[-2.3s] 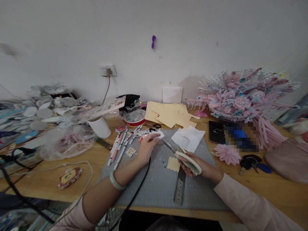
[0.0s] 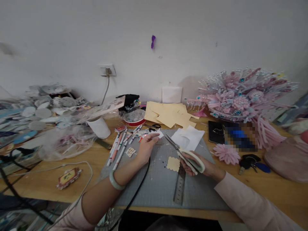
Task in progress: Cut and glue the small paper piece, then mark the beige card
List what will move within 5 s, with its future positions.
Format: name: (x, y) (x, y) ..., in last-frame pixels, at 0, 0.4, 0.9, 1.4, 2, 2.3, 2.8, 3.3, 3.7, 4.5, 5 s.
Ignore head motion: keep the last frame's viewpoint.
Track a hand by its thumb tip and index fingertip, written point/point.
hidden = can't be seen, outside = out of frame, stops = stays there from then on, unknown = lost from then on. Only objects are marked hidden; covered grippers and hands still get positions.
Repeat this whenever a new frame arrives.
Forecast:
large scissors with pale green and white handles: (183, 153) (180, 156) (180, 156) (179, 157) (181, 156) (182, 154) (180, 157) stops
right hand: (181, 154)/(182, 163) (178, 158)/(180, 164) (177, 158)/(180, 163) (177, 158)/(180, 163) (178, 158)/(181, 163) (180, 156)/(182, 163) (176, 159)/(180, 163) (176, 160)/(180, 165) stops

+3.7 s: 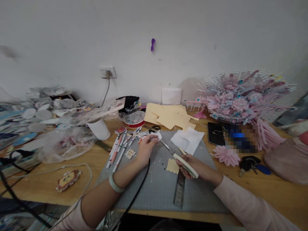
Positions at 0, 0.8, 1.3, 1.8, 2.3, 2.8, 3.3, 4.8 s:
large scissors with pale green and white handles: (179, 159) (178, 159) (178, 160) (183, 155) (180, 158) (178, 158) (178, 158) (186, 144)
small white paper piece: (157, 135) (157, 135) (158, 136) (157, 136) (158, 136) (158, 136) (158, 136) (166, 144)
left hand: (156, 136)/(158, 136) (156, 136)/(158, 136) (157, 136)/(158, 136) (156, 135)/(157, 136) (157, 135)/(158, 136) (157, 136)/(158, 136) (157, 136)/(158, 137) (166, 147)/(163, 135)
right hand: (176, 161)/(179, 166) (176, 161)/(177, 166) (174, 162)/(177, 166) (179, 156)/(181, 164) (175, 160)/(179, 165) (176, 161)/(179, 165) (176, 161)/(179, 165) (171, 175)/(173, 160)

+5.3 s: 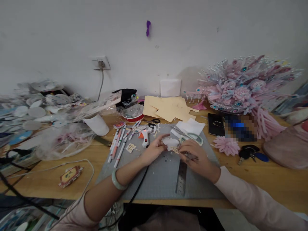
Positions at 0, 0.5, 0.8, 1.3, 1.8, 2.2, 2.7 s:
small white paper piece: (170, 142) (173, 154) (173, 151) (173, 148) (172, 143) (171, 145) (172, 149)
left hand: (169, 148)/(171, 135) (171, 152)/(175, 138) (171, 146)/(175, 139) (172, 151)/(174, 139) (172, 143)/(174, 139) (172, 147)/(173, 142) (173, 150)/(173, 151)
right hand: (180, 153)/(179, 154) (179, 154)/(173, 154) (179, 156)/(173, 155) (175, 151)/(173, 147) (177, 144)/(178, 146) (174, 147)/(178, 153) (174, 149)/(179, 156)

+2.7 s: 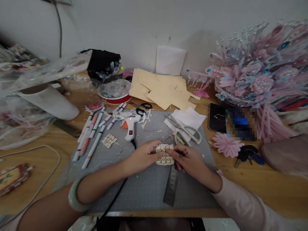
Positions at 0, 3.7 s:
small scalloped beige card with drawn pattern: (165, 155) (161, 149)
left hand: (166, 153)/(165, 153) (160, 153)/(158, 148)

